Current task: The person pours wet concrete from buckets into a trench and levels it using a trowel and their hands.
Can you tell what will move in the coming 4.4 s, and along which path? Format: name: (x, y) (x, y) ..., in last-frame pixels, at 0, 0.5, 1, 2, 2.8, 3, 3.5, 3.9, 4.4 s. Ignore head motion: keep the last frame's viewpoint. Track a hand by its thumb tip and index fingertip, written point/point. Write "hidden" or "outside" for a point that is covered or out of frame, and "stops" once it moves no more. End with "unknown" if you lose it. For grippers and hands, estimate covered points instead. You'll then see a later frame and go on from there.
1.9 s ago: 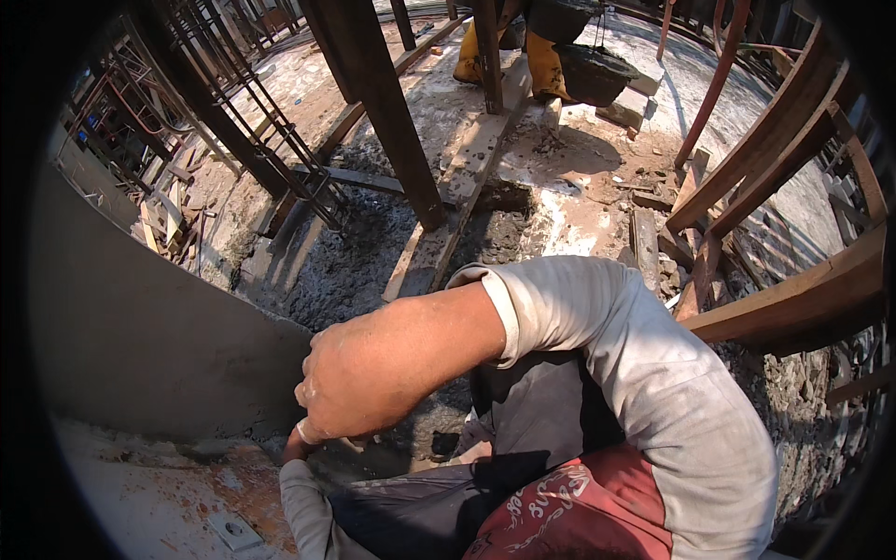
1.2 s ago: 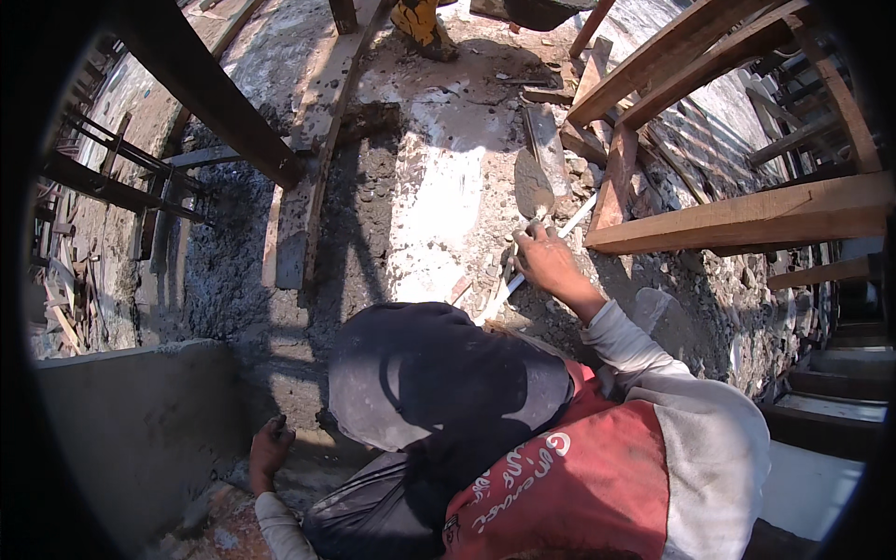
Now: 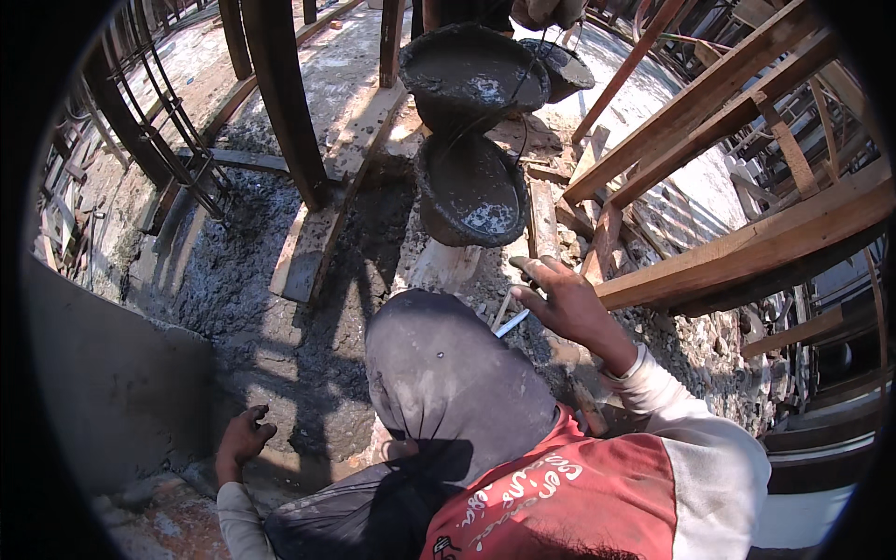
concrete-coated bucket: (472, 189) (472, 189) (430, 210) (408, 220) (296, 321) (304, 305) (366, 247) (344, 262) (326, 274)
left hand: (273, 429)/(263, 408) (309, 389)/(296, 368) (420, 272)/(420, 272) (428, 322)/(414, 296) (308, 367)/(310, 353) (280, 352)/(283, 337) (314, 260)/(296, 250) (288, 245)/(284, 236) (267, 280)/(270, 266)
right hand: (520, 293)/(521, 263) (511, 190)/(514, 179) (495, 172)/(493, 178) (435, 211)/(446, 229) (357, 269)/(350, 264) (369, 272)/(370, 260) (438, 239)/(427, 236) (406, 280)/(397, 282) (406, 249)/(398, 248)

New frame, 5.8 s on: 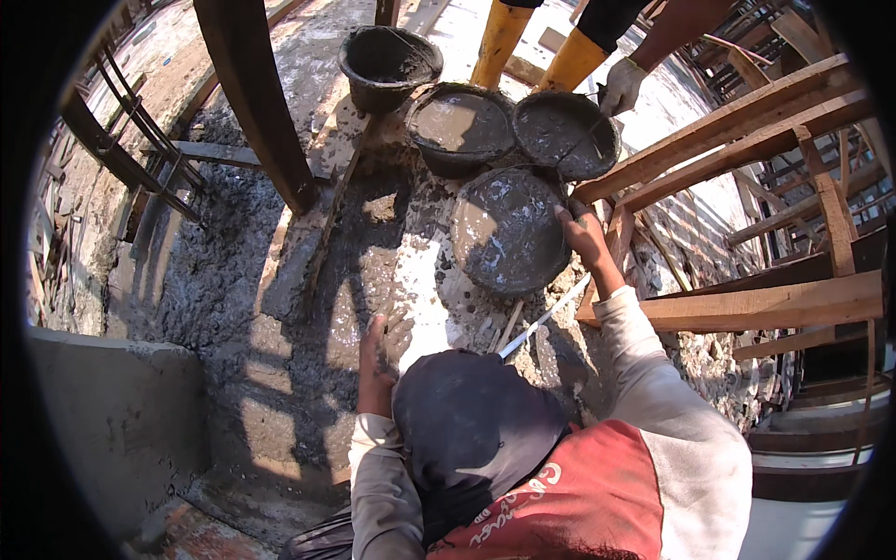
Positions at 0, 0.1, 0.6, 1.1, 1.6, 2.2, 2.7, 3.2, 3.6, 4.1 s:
concrete-coated bucket: (511, 231) (512, 231) (496, 233) (511, 227) (507, 229) (436, 284) (279, 382) (270, 354) (245, 281) (237, 274)
left hand: (374, 321)/(392, 309) (372, 319)/(390, 309) (369, 317)/(384, 304) (357, 324)/(371, 308) (398, 312)/(415, 305) (404, 355)/(420, 340) (298, 422)/(298, 395) (262, 409)/(260, 391) (211, 349)/(194, 337) (212, 347)/(189, 324)
right hand: (561, 208)/(566, 204) (561, 198)/(563, 195) (555, 188)/(553, 187) (561, 170)/(559, 170) (555, 191)/(545, 202) (464, 236)/(463, 255) (339, 327)/(342, 334) (314, 328)/(313, 319) (349, 274)/(344, 277) (339, 273)/(328, 274)

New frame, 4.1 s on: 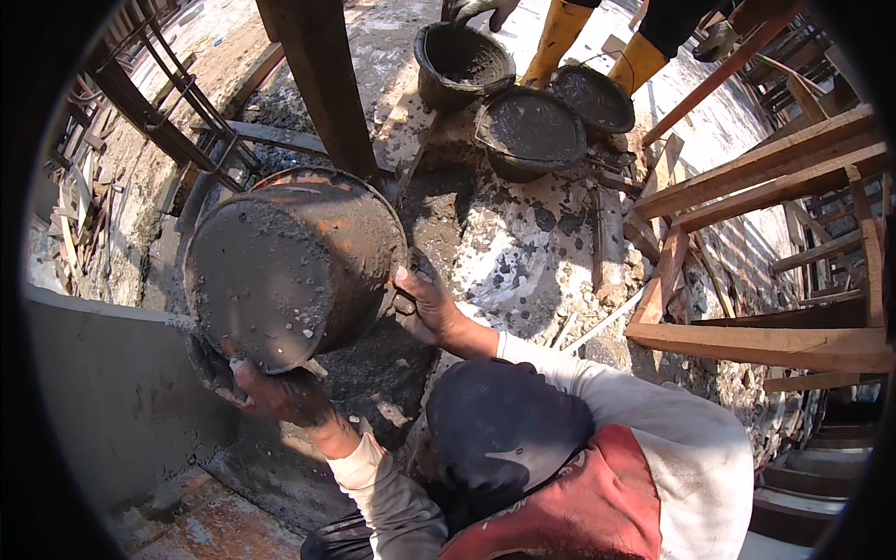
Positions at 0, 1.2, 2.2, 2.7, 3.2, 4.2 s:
concrete-coated bucket: (294, 269) (422, 87) (546, 1) hidden hidden hidden
concrete-coated bucket: (529, 133) (529, 133) (508, 137) (500, 257) (395, 318) (332, 296)
left hand: (260, 339)/(235, 313) (337, 326)/(354, 306) (404, 293)/(418, 281) (468, 307)/(467, 289) (388, 328)/(405, 309) (270, 309)/(243, 277)
right hand: (398, 270)/(385, 270) (432, 30)/(433, 38) (533, 121)/(535, 113) (530, 231)/(522, 236) (522, 287)/(475, 264) (425, 287)/(424, 272)

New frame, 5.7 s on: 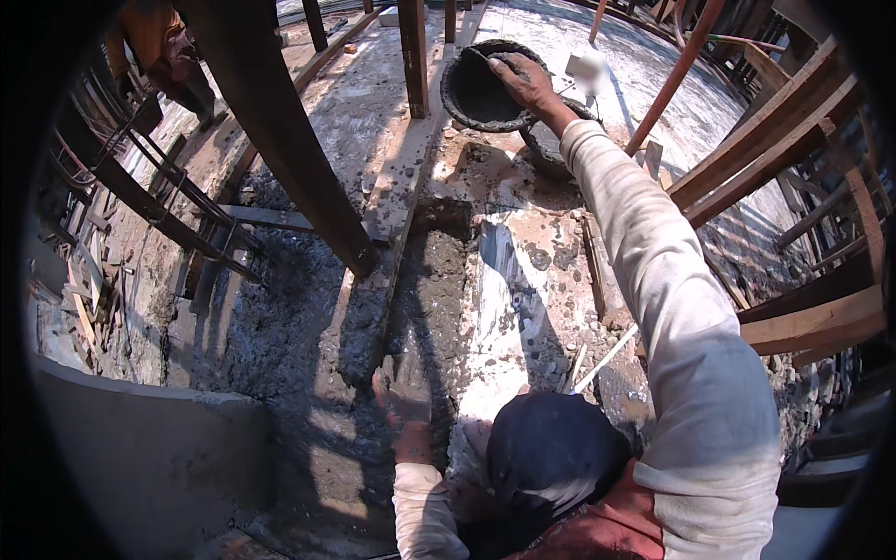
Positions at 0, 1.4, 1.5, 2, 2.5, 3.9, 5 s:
concrete-coated bucket: (552, 143) (498, 298) (486, 326) (385, 403) (399, 330) (501, 254) (575, 140)
concrete-coated bucket: hidden hidden hidden hidden hidden (374, 121) (492, 280)
left hand: (375, 373)/(392, 352) (477, 373)/(502, 374) (483, 382)/(509, 379) (392, 415)/(405, 393) (348, 325)/(333, 308) (384, 368)/(379, 351) (483, 368)/(513, 364)
right hand: (499, 61)/(501, 59) (499, 258)/(493, 274) (480, 297)/(481, 307) (478, 355)/(454, 341) (457, 335)/(477, 317) (526, 144)/(529, 155) (531, 238)/(526, 256)

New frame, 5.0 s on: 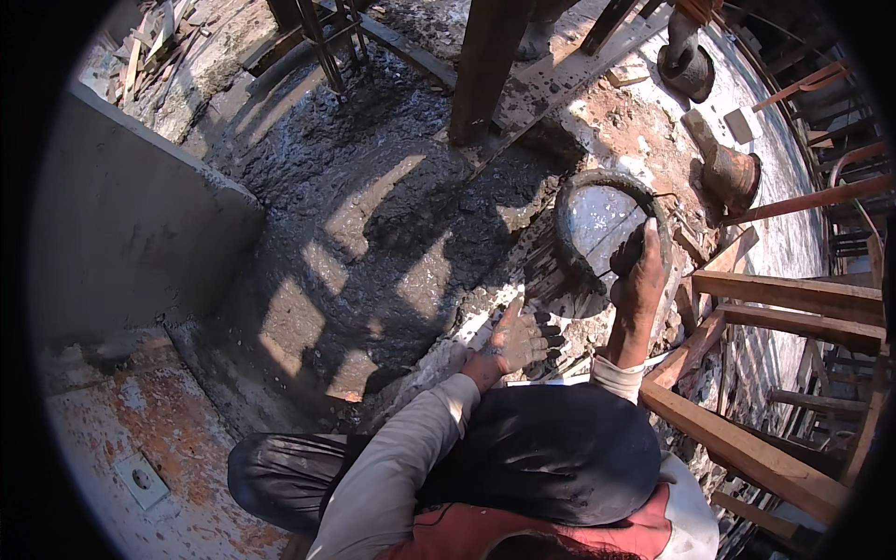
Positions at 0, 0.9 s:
concrete-coated bucket: (609, 231) (364, 195)
left hand: (515, 302)/(544, 317) (277, 229)/(296, 201)
right hand: (658, 223)/(640, 234) (465, 208)/(473, 198)

